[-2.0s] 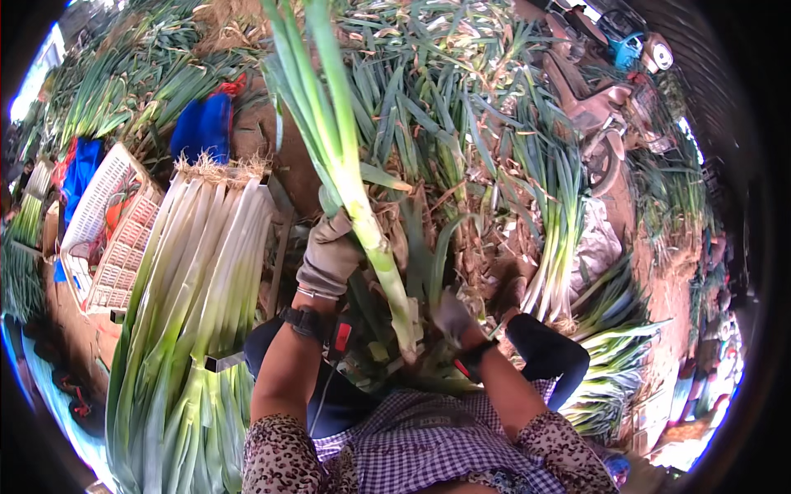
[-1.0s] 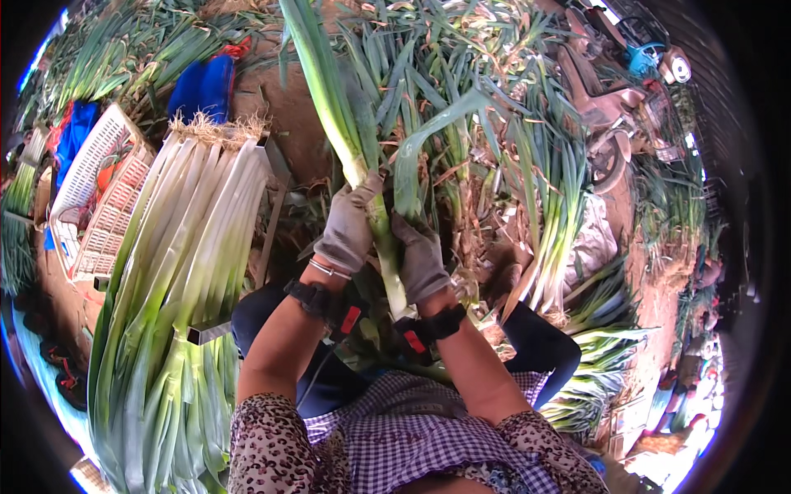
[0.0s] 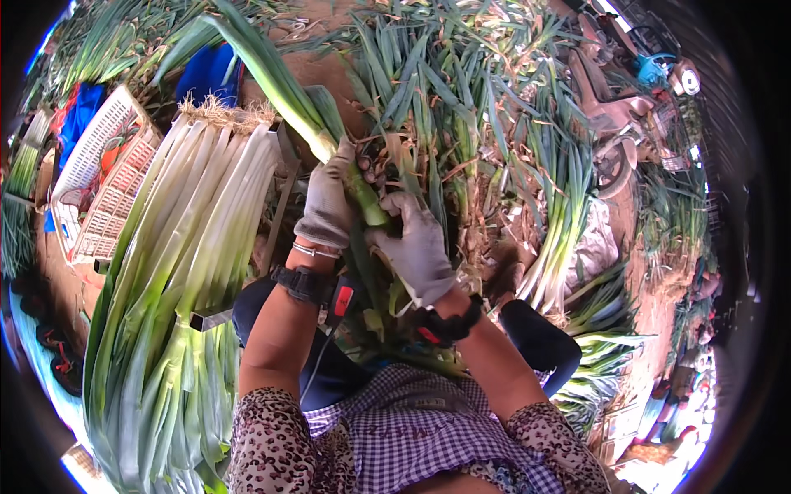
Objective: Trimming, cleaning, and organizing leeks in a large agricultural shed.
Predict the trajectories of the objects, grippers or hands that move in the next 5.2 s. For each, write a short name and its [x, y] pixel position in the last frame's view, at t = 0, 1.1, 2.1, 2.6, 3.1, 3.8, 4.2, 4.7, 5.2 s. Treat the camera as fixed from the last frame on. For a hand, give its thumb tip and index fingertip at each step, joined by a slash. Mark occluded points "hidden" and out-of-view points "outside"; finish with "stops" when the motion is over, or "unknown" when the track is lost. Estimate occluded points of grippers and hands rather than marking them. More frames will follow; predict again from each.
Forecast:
long leek with roots: [336, 154] [349, 153] [399, 174] [371, 182] [383, 176] [326, 165] [360, 157] [355, 153] [337, 156]
left hand: [336, 139]/[353, 145] [362, 159]/[355, 146] [394, 201]/[390, 178] [359, 162]/[380, 162] [373, 158]/[380, 154] [322, 147]/[324, 138] [365, 164]/[366, 154] [357, 150]/[350, 144] [351, 146]/[339, 142]
right hand: [371, 234]/[385, 206] [414, 277]/[414, 271] [390, 184]/[408, 170] [385, 244]/[387, 233] [375, 206]/[384, 179] [398, 279]/[414, 231] [368, 225]/[389, 195] [376, 218]/[392, 201] [362, 238]/[372, 222]

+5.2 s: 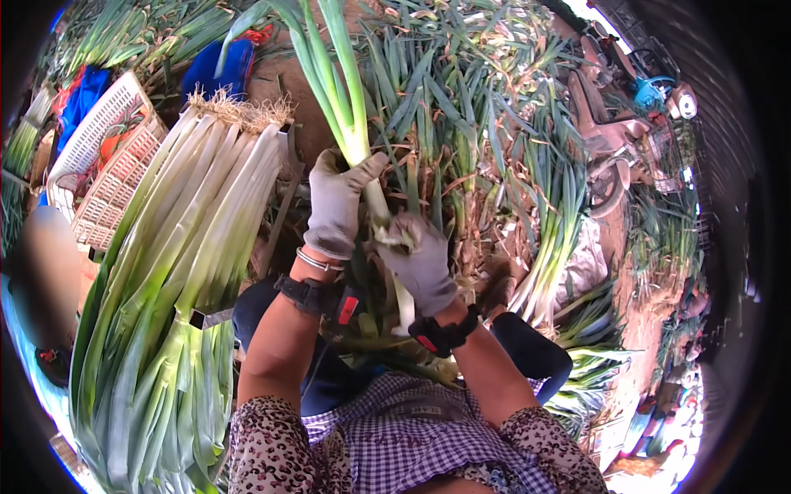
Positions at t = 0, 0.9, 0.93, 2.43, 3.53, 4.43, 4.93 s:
long leek with roots: [361, 161] [355, 175] [352, 176] [384, 202] [419, 145] [393, 133] [373, 140]
left hand: [377, 152]/[363, 148] [360, 144]/[360, 150] [360, 144]/[358, 147] [445, 184]/[446, 182] [499, 224]/[499, 223] [476, 212]/[479, 211] [391, 147]/[403, 150]
right hand: [378, 243]/[389, 227] [405, 300]/[407, 277] [403, 298]/[406, 274] [445, 372]/[453, 350] [432, 244]/[437, 225] [401, 203]/[406, 187] [427, 302]/[435, 263]

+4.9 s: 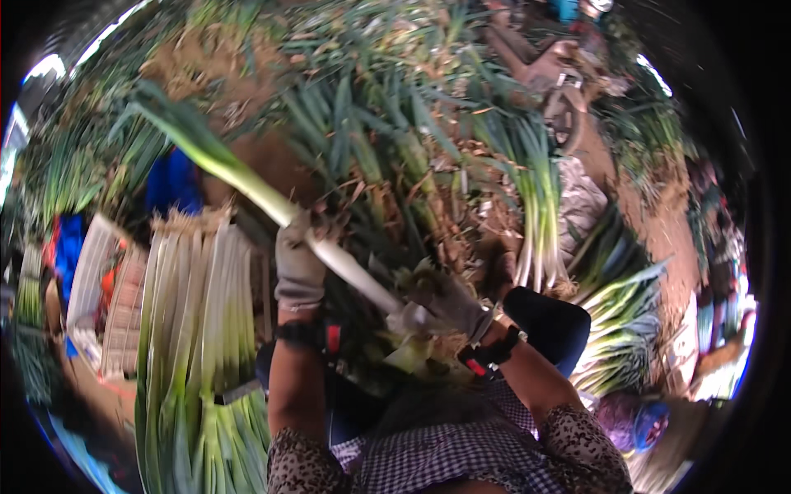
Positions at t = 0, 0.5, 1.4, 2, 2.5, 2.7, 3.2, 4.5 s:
long leek with roots: [282, 212] [312, 225] [295, 227] [315, 238] [315, 227] [314, 222] [293, 222] [291, 234]
left hand: [297, 211]/[310, 208] [337, 228]/[341, 229] [334, 232]/[338, 235] [348, 234]/[348, 241] [335, 215]/[339, 219] [330, 215]/[335, 221] [320, 226]/[325, 232] [329, 231]/[335, 238]
right hand: [400, 324]/[393, 286] [349, 294]/[358, 278] [355, 298]/[361, 282] [394, 310]/[400, 303] [389, 306]/[376, 285] [376, 299]/[365, 290] [436, 296]/[427, 274] [375, 279]/[376, 271]

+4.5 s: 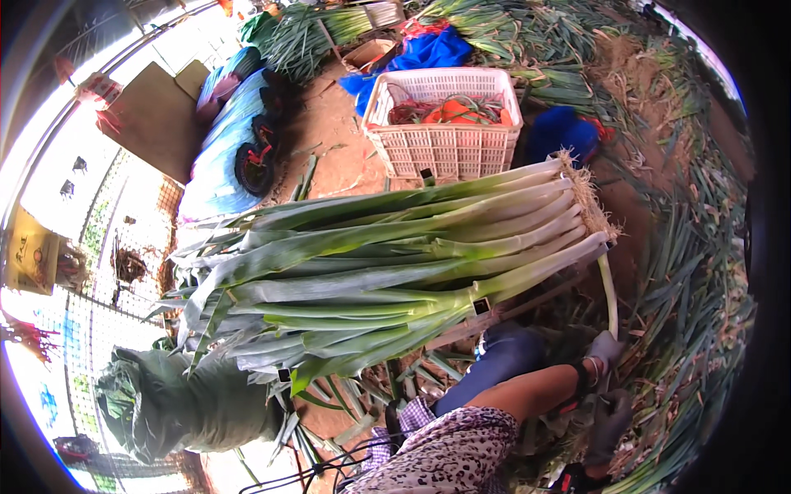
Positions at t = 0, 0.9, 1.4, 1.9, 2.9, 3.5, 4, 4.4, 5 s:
long leek with roots: [612, 309] [618, 331] [640, 340] [648, 329] [639, 355] [651, 362] [630, 364] [626, 359] [613, 362]
thin white strip of leek skin: hidden hidden hidden hidden hidden hidden hidden [647, 387] [696, 415]
left hand: [617, 340]/[608, 344] [632, 320]/[627, 334] [646, 348]/[639, 357] [651, 350]/[643, 351] [632, 381]/[625, 382] [601, 408]/[601, 407] [596, 399]/[588, 401] [620, 352]/[615, 378] [614, 363]/[597, 382]
right hand: [597, 401]/[604, 399] [577, 419]/[587, 401] [603, 425]/[602, 434] [604, 414]/[609, 406] [633, 416]/[636, 408] [657, 362]/[657, 357] [636, 354]/[633, 358] [656, 392]/[653, 392] unknown

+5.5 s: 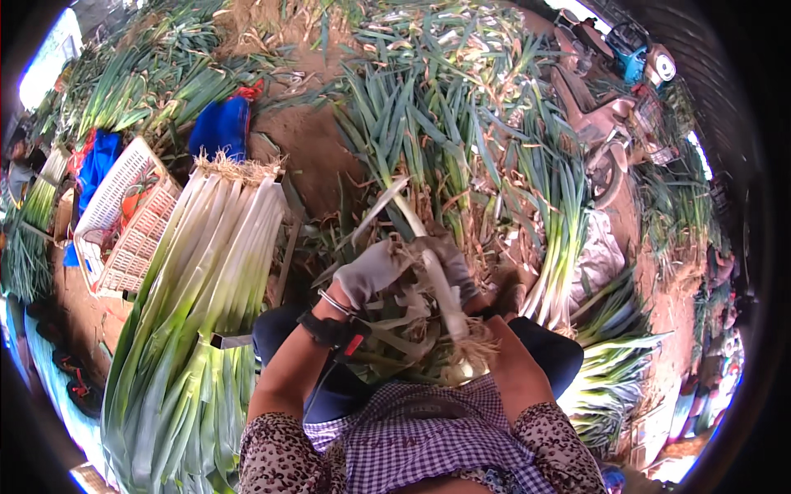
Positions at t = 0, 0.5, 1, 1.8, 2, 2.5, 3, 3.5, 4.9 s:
long leek with roots: [414, 222] [540, 197] [154, 313] [166, 279] [172, 273] hidden hidden hidden hidden
leek with broken green leaves: hidden hidden hidden hidden hidden [423, 174] [421, 189] [389, 220] [343, 210]
left hand: [409, 268]/[404, 254] [479, 186]/[492, 156] [134, 377]/[113, 347] [174, 344]/[162, 317] [185, 325]/[177, 296] [393, 276]/[395, 251] [387, 271]/[388, 253] [365, 202]/[390, 209] [342, 211]/[348, 207]
right hand: [415, 259]/[412, 239] [693, 221]/[671, 196] [413, 250]/[402, 252] [472, 346]/[468, 339] [444, 298]/[444, 289] [443, 264]/[450, 264] [415, 232]/[417, 226] [423, 317]/[420, 301] [346, 239]/[360, 221]

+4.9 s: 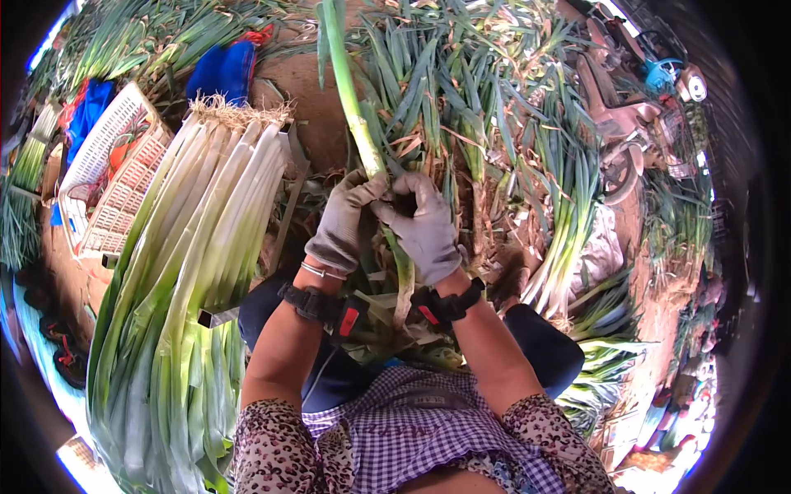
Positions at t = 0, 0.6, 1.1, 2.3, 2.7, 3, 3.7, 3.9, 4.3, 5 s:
leek with broken green leaves: [374, 173] [367, 171] [341, 164] [375, 185] [368, 196] [352, 188] [369, 167] [368, 171] [343, 166] [352, 154]
left hand: [373, 174]/[379, 170] [369, 166]/[365, 161] [331, 153]/[335, 152] [370, 166]/[365, 158] [372, 172]/[368, 166] [349, 150]/[345, 156] [370, 153]/[376, 150] [371, 153]/[374, 151] [339, 144]/[342, 147] [334, 134]/[353, 132]
right hand: [374, 206]/[392, 187] [394, 212]/[404, 195] [425, 259]/[425, 247] [384, 209]/[392, 193] [390, 235]/[394, 227] [424, 285]/[422, 276] [380, 209]/[393, 187] [390, 201]/[401, 186] [420, 276]/[426, 242] [393, 287]/[395, 252]

